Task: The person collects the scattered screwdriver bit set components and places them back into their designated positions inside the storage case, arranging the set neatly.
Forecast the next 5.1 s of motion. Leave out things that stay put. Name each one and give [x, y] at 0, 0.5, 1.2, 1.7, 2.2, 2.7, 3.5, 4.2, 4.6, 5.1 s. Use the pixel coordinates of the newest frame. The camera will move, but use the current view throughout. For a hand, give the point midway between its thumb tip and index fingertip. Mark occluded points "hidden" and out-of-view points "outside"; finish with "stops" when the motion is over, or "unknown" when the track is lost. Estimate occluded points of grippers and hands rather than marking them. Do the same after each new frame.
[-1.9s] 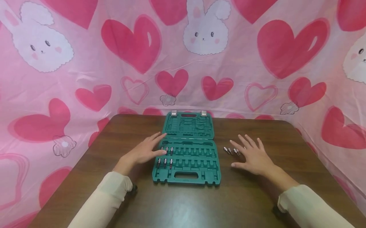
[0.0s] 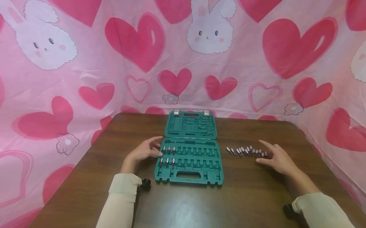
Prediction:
chrome screwdriver bit socket: [266, 155] [266, 155] [266, 155] [267, 156] [268, 156] [262, 152] [247, 150] [237, 151] [231, 149] [225, 147]
right hand: [260, 151] [264, 156] [265, 157] [267, 158] [269, 158] [264, 154] [249, 152] [239, 152] [231, 150] [225, 148]

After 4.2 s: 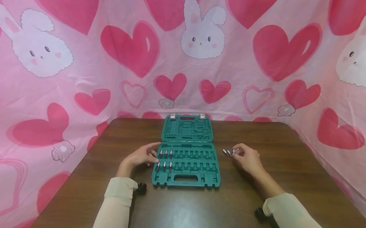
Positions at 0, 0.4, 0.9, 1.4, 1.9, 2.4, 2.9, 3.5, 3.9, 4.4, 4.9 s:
chrome screwdriver bit socket: [233, 152] [227, 151] [221, 149] [216, 148] [208, 147] [203, 149] [200, 149] [194, 149] [191, 150] [184, 151] [179, 150]
right hand: [235, 153] [227, 152] [221, 149] [215, 149] [208, 148] [202, 150] [199, 150] [194, 151] [190, 152] [183, 152] [178, 151]

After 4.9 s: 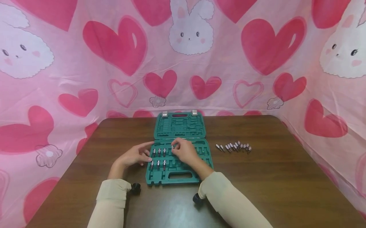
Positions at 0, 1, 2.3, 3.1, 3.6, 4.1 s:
right hand: [171, 149] [168, 150] [170, 150] [182, 149] [189, 150] [199, 149]

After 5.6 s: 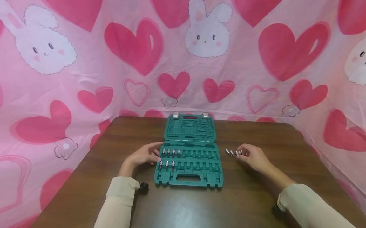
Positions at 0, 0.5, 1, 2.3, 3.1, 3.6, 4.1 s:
chrome screwdriver bit socket: hidden hidden hidden [260, 155] [261, 155] [260, 151] [249, 148]
right hand: [238, 155] [248, 154] [256, 154] [262, 157] [264, 157] [262, 152] [251, 148]

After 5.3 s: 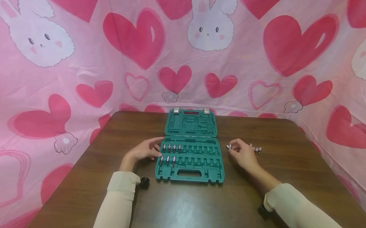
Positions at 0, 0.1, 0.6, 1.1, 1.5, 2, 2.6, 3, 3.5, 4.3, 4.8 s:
chrome screwdriver bit socket: [230, 147] [228, 148] [220, 147] [214, 148] [209, 149] [203, 149] [195, 151] [190, 153] [186, 155] [182, 158] [180, 159]
right hand: [230, 148] [229, 148] [221, 148] [214, 149] [209, 150] [203, 150] [195, 153] [189, 155] [185, 157] [181, 160] [180, 159]

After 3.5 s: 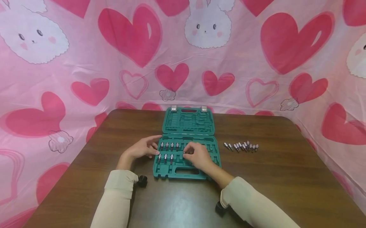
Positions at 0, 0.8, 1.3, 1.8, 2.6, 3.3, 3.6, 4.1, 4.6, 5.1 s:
chrome screwdriver bit socket: [184, 153] [179, 156] [178, 158] stops
right hand: [183, 155] [178, 158] [177, 157] [177, 157] [176, 156] [177, 155] [181, 151] [192, 146] [203, 146] [215, 147]

